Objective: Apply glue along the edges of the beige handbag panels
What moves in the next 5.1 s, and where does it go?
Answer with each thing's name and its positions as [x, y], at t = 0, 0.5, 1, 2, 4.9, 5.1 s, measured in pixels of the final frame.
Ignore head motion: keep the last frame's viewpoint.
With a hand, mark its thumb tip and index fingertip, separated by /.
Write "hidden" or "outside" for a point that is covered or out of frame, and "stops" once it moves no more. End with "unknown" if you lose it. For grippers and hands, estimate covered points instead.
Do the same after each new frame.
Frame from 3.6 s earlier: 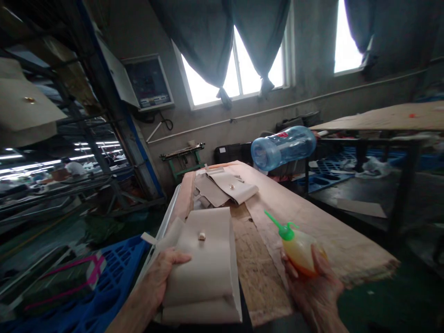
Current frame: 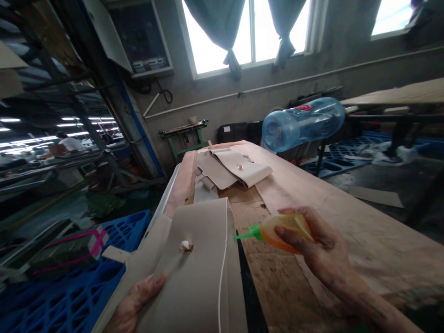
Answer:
beige handbag panel with gold clasp: hidden [187, 276] [186, 283] [185, 286] hidden hidden
glue bottle with green nozzle: [281, 232] [305, 272] [311, 280] outside [321, 283] [320, 289]
right hand: [279, 223]/[282, 217] [302, 262]/[302, 253] [309, 274]/[309, 261] outside/[336, 313] [322, 277]/[328, 263] [319, 283]/[324, 270]

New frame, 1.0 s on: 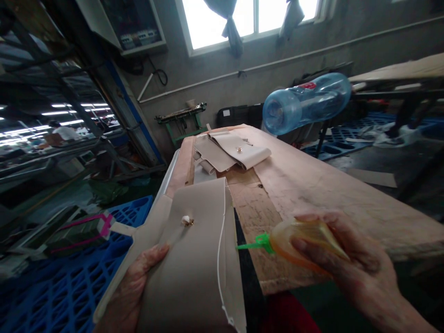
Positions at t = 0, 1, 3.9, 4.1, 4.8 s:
beige handbag panel with gold clasp: [189, 252] [188, 254] hidden hidden [178, 240]
glue bottle with green nozzle: [300, 242] [331, 299] [308, 243] [307, 249] [319, 264]
right hand: [299, 237]/[300, 227] [319, 289]/[318, 266] [309, 239]/[317, 228] [306, 244]/[312, 233] [319, 251]/[323, 236]

